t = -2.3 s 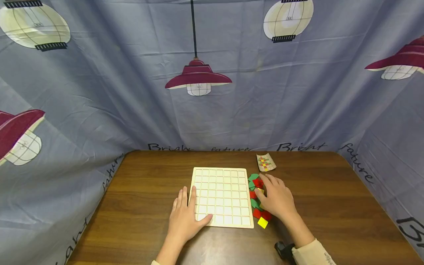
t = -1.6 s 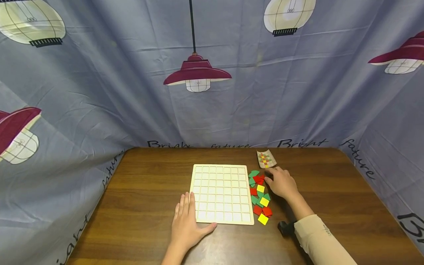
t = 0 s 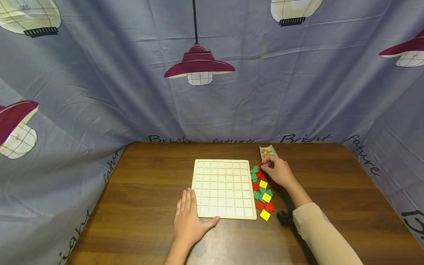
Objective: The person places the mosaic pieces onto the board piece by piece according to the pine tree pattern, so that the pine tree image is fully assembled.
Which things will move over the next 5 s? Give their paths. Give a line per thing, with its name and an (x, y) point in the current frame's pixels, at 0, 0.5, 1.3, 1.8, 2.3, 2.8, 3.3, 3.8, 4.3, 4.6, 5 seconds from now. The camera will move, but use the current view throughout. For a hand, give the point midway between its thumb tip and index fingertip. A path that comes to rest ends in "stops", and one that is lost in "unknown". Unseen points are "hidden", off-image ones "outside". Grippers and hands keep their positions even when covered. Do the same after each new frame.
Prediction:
red triangle tile: (262, 165) (237, 162) (222, 163) stops
right hand: (266, 166) (241, 162) (225, 164) (224, 166) (226, 167) (242, 162) (264, 165) stops

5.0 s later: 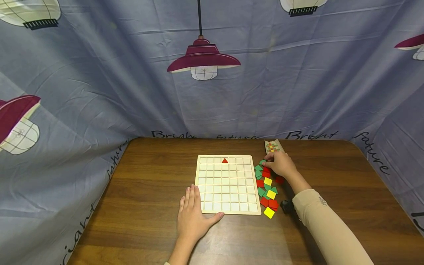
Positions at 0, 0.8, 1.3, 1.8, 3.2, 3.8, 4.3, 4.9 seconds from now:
green quarter-circle tile: (262, 163) (245, 158) (221, 163) (217, 166) stops
right hand: (268, 162) (250, 158) (225, 163) (222, 166) (222, 170) (231, 168) (258, 167) (274, 171)

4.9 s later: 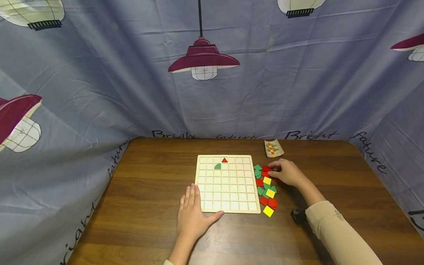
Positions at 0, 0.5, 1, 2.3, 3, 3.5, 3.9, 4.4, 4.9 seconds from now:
red square tile: (266, 169) (266, 168) (265, 164) (224, 164) stops
right hand: (273, 170) (273, 170) (271, 164) (230, 165) (230, 168) (230, 169) (248, 158) (262, 166) (262, 166)

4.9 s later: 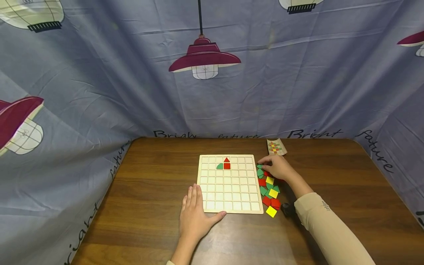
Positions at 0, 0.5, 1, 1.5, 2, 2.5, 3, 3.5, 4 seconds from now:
green quarter-circle tile: (260, 167) (260, 165) (262, 164) (264, 163) (258, 159) (236, 162) (234, 165) stops
right hand: (265, 166) (266, 165) (266, 164) (266, 164) (260, 161) (238, 164) (236, 168) (236, 169) (243, 164)

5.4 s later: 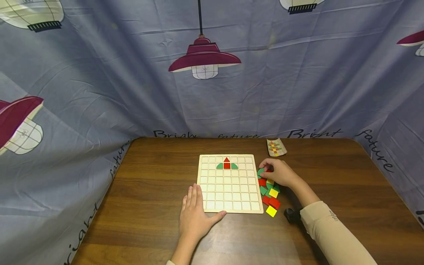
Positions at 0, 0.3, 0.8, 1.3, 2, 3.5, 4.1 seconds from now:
green quarter-circle tile: (260, 172) (256, 170) (232, 170) (215, 171) (212, 173) stops
right hand: (265, 173) (259, 170) (235, 171) (218, 172) (215, 175) (219, 176) (258, 168)

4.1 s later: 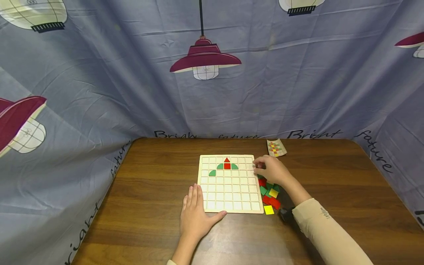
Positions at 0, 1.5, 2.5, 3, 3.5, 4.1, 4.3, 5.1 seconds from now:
red square tile: hidden (246, 165) (220, 171) stops
right hand: (258, 168) (248, 166) (221, 173) (221, 175) (221, 175) (221, 176) (221, 176) (248, 170)

